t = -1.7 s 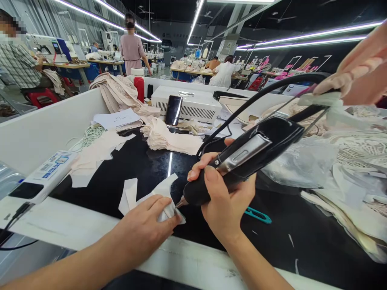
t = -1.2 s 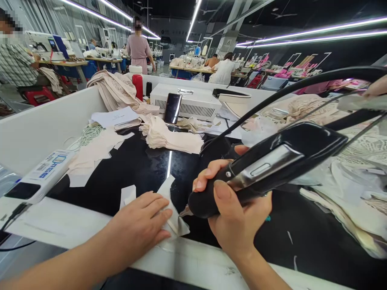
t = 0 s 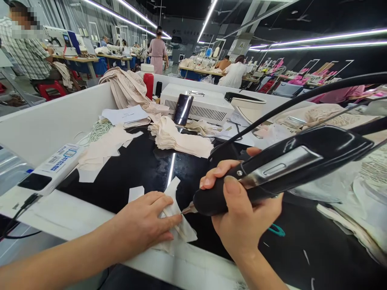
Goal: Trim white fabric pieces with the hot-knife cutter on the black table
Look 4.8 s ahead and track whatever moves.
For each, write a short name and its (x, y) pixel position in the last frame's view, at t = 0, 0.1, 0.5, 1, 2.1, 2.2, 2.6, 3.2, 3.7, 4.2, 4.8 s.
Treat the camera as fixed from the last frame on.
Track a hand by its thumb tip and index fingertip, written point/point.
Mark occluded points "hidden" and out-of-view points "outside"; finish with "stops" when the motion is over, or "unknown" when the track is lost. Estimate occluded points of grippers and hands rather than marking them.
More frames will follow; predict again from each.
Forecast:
black hot-knife cutter: (277, 170) (275, 170) (264, 163) (266, 164) (270, 169) (272, 164) (256, 155) (255, 156) (246, 157) (223, 155) (222, 154)
white fabric piece: (172, 213) (172, 212) (171, 212) (168, 224) (166, 228) (167, 228) (167, 227) (167, 228) (165, 230) (163, 228) (162, 228)
left hand: (171, 232)/(180, 219) (171, 231)/(180, 219) (171, 233)/(180, 217) (169, 200)/(180, 203) (149, 207)/(169, 212) (150, 206)/(169, 211) (148, 205)/(169, 211) (151, 206)/(169, 211) (142, 206)/(167, 211) stops
right hand: (221, 172)/(247, 152) (221, 170)/(248, 152) (214, 165)/(238, 152) (216, 168)/(239, 161) (215, 168)/(242, 148) (214, 162)/(243, 144) (201, 157)/(227, 141) (200, 160)/(225, 143) (199, 162)/(219, 154) (188, 158)/(211, 152) (188, 159)/(209, 154)

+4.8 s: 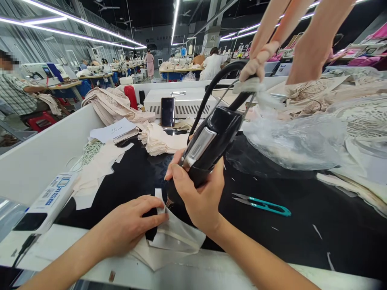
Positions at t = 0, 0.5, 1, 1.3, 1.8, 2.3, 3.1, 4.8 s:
black hot-knife cutter: (204, 151) (206, 154) (215, 159) (218, 157) (253, 145) (276, 126) stops
white fabric piece: (169, 238) (169, 238) (169, 238) (169, 237) (168, 237) (172, 238) (178, 212) (171, 140)
left hand: (145, 219)/(168, 218) (143, 219)/(170, 216) (141, 218)/(169, 217) (148, 215)/(170, 212) (167, 207)/(177, 207) (163, 202)/(168, 208) (145, 173)/(147, 180) (155, 134)/(150, 134)
right hand: (171, 164)/(189, 155) (172, 169)/(191, 157) (183, 171)/(200, 160) (188, 168)/(204, 155) (239, 154)/(268, 121) (204, 184)/(196, 181) (164, 180)/(157, 183) (186, 134)/(188, 132)

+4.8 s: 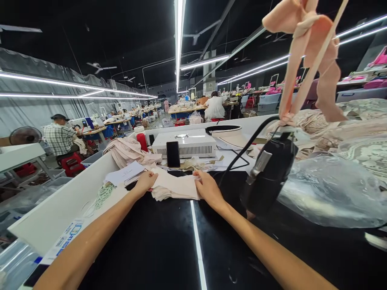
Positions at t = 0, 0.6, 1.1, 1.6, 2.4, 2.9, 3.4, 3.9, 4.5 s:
white fabric piece: hidden (112, 208) (112, 210) (121, 231) (149, 253) (146, 261) (150, 283) (161, 259) (154, 276)
left hand: (160, 176)/(157, 175) (127, 180)/(124, 179) (115, 201)/(114, 197) (128, 214)/(125, 217) (153, 221)/(156, 233) (153, 220)/(155, 234) (166, 250)/(171, 235) (154, 251)/(153, 258) (133, 285)/outside
right hand: (190, 176)/(192, 174) (190, 182)/(187, 177) (182, 196)/(180, 192) (150, 235)/(153, 226) (157, 241)/(162, 248) (157, 258)/(171, 269) (162, 255)/(157, 251) (177, 226)/(175, 226) (194, 282)/(188, 283)

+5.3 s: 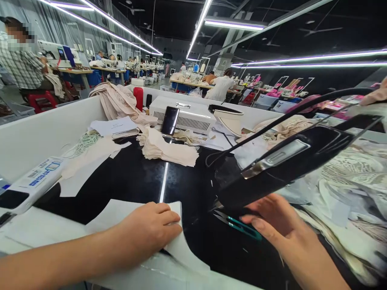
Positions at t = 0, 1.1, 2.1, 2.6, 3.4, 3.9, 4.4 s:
black hot-knife cutter: (279, 168) (240, 156) (240, 159) (247, 156) (239, 161) (238, 160) (234, 162)
white fabric piece: (145, 222) (136, 223) (133, 223) stops
left hand: (170, 232)/(178, 231) (182, 231)/(184, 221) (176, 234)/(181, 223) stops

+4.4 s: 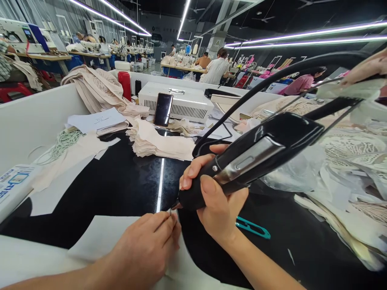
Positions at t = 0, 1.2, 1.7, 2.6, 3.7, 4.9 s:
black hot-knife cutter: (250, 161) (298, 179) (292, 178) (287, 177) (306, 192) (293, 188)
white fabric piece: (125, 236) (125, 215) stops
left hand: (177, 237)/(179, 224) (187, 247)/(189, 227) (178, 234)/(183, 219) (178, 235)/(182, 221) (167, 227)/(182, 227) (184, 227)/(179, 237)
right hand: (199, 172)/(216, 150) (241, 192)/(248, 176) (226, 189)/(247, 172) (231, 189)/(252, 175) (263, 216)/(255, 185) (233, 202)/(254, 187)

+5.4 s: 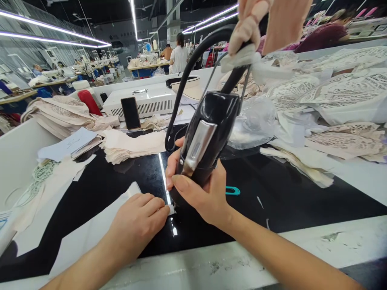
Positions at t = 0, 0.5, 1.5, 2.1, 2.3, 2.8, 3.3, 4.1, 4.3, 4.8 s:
black hot-knife cutter: (203, 147) (207, 144) (212, 144) (211, 149) (212, 148) (203, 141) (171, 142) (183, 143) (180, 151) (180, 155)
white fabric piece: (105, 220) (106, 220) (105, 221) (104, 221) (105, 220) (108, 224) (109, 227) stops
left hand: (162, 210)/(164, 216) (165, 212)/(169, 213) (166, 213)/(171, 214) (157, 215)/(164, 218) (153, 215)/(158, 218) (153, 216)/(158, 218) (156, 214)/(158, 218) (154, 214)/(157, 221) stops
right hand: (164, 174)/(183, 156) (165, 168)/(186, 150) (170, 168)/(187, 151) (170, 174)/(186, 157) (171, 174)/(188, 157) (169, 166)/(180, 142) (145, 164)/(158, 143) (158, 160)/(169, 141) (155, 169)/(166, 145) (154, 175)/(167, 147)

